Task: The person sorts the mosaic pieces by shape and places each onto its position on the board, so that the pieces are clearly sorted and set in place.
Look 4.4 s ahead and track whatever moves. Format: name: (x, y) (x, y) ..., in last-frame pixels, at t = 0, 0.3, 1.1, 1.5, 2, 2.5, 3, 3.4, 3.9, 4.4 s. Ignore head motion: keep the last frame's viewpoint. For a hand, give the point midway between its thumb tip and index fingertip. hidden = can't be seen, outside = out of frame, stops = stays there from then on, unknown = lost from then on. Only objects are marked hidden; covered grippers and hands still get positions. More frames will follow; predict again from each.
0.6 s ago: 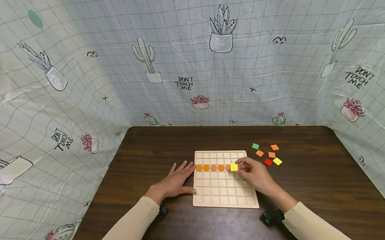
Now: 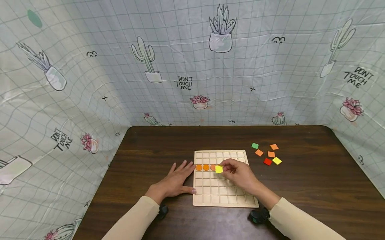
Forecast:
yellow square tile: (219, 169) (210, 171) (201, 174) stops
right hand: (222, 169) (213, 171) (204, 174) (203, 174) (203, 175) (203, 174) (202, 174) (203, 173) (204, 171) (212, 166)

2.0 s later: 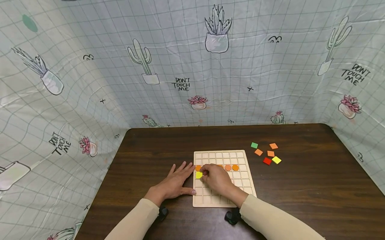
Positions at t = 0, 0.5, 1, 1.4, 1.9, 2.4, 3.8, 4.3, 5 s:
right hand: (202, 175) (202, 174) (201, 175) (202, 174) (203, 172) (211, 167) (266, 154) (275, 159) (276, 160)

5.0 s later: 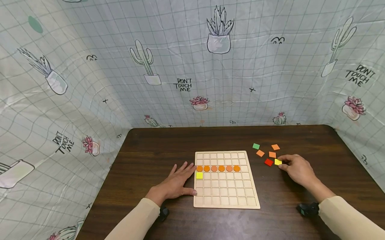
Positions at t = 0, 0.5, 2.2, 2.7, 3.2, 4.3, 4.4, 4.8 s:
yellow square tile: (278, 162) (278, 162) (267, 159) (257, 161) (248, 160) (226, 163) (224, 164) (216, 167)
right hand: (278, 161) (279, 163) (268, 159) (259, 161) (250, 161) (228, 164) (226, 164) (219, 167)

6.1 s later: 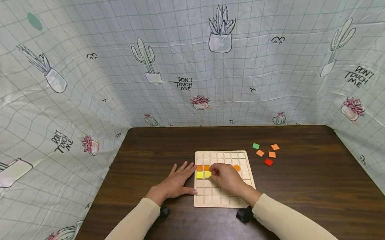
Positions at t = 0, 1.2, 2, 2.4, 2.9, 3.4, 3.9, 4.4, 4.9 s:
right hand: (210, 174) (210, 175) (212, 171) (212, 169) (220, 164) (233, 160) (247, 158) (260, 157) (267, 159)

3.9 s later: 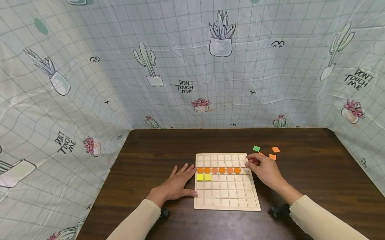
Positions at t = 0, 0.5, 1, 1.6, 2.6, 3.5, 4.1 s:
right hand: (247, 160) (260, 160) (268, 162) (270, 164) (272, 161) (267, 161) (264, 159)

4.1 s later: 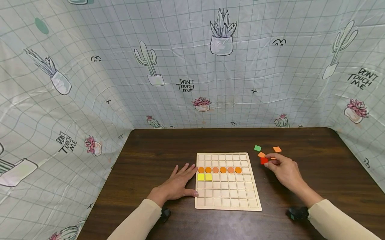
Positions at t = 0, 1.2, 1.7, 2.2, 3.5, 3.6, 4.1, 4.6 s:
red square tile: (264, 161) (249, 160) (243, 161) (236, 162) (219, 174) (219, 174) (217, 177) (216, 176)
right hand: (265, 159) (251, 159) (245, 160) (238, 161) (221, 173) (220, 173) (218, 176) (218, 176)

